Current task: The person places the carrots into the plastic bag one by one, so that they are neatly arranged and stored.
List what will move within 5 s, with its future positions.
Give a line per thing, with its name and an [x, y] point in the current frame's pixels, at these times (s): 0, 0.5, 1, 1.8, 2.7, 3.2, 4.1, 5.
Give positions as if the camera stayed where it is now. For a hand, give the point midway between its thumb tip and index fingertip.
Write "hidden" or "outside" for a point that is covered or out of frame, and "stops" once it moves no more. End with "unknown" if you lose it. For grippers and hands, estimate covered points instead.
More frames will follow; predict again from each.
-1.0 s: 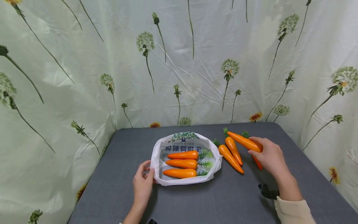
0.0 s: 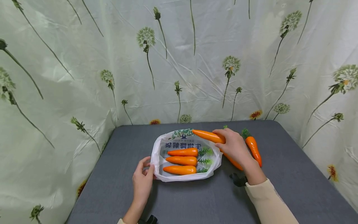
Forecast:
orange toy carrot: [210, 136] [195, 136] [184, 137] [180, 142] [179, 146] stops
right hand: [213, 139] [198, 139] [187, 139] [182, 143] [184, 143] [193, 138] [226, 144] [230, 161]

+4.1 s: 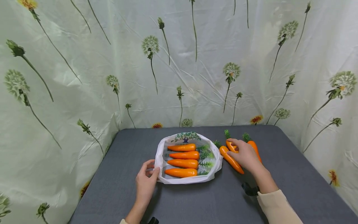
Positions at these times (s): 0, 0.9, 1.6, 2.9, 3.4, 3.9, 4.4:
orange toy carrot: [230, 159] [230, 159] [230, 160] [230, 153] [221, 147] [208, 141] [192, 147]
right hand: [226, 147] [231, 164] [233, 167] [234, 160] [226, 151] [213, 147] [199, 151]

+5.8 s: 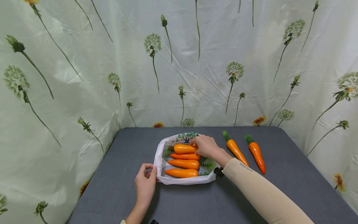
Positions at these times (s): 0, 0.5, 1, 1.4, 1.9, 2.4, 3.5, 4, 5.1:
right hand: [191, 150] [192, 149] [190, 146] [195, 143] [213, 141] [235, 145] [240, 157] [240, 159] [241, 160]

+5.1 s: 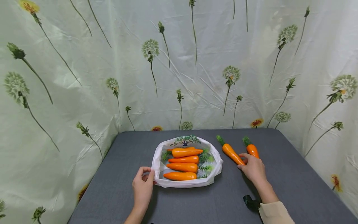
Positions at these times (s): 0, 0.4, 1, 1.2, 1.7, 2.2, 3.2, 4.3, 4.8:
orange toy carrot: [233, 155] [232, 155] [234, 153] [233, 151] [231, 147] [220, 146] [194, 161] [185, 160] [185, 160]
right hand: [239, 162] [238, 162] [240, 160] [240, 157] [238, 153] [227, 153] [202, 165] [192, 161] [192, 160]

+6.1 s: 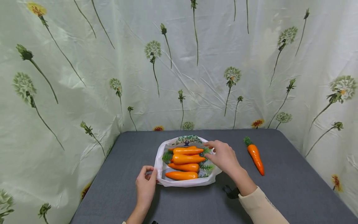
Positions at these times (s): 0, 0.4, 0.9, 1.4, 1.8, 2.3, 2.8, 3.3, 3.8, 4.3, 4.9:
dark orange toy carrot: [256, 158] [256, 158] [256, 158] [256, 158] [256, 156] [256, 156] [255, 157] [255, 155] [254, 155] [254, 152] [248, 151]
right hand: [203, 152] [219, 148] [243, 151] [254, 156] [256, 160] [256, 161] [258, 161] [257, 160] [257, 161] [256, 158] [251, 156]

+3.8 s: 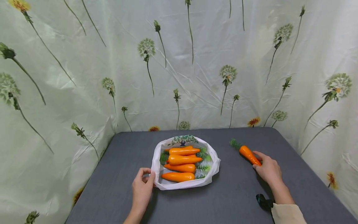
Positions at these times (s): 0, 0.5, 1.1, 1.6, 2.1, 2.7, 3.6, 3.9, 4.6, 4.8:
dark orange toy carrot: [251, 156] [251, 153] [245, 152] [242, 151] [234, 150] [220, 148] [193, 160] [186, 165] [178, 169] [178, 169]
right hand: [253, 160] [252, 157] [247, 155] [245, 154] [237, 153] [222, 151] [197, 163] [191, 166] [183, 171] [182, 171]

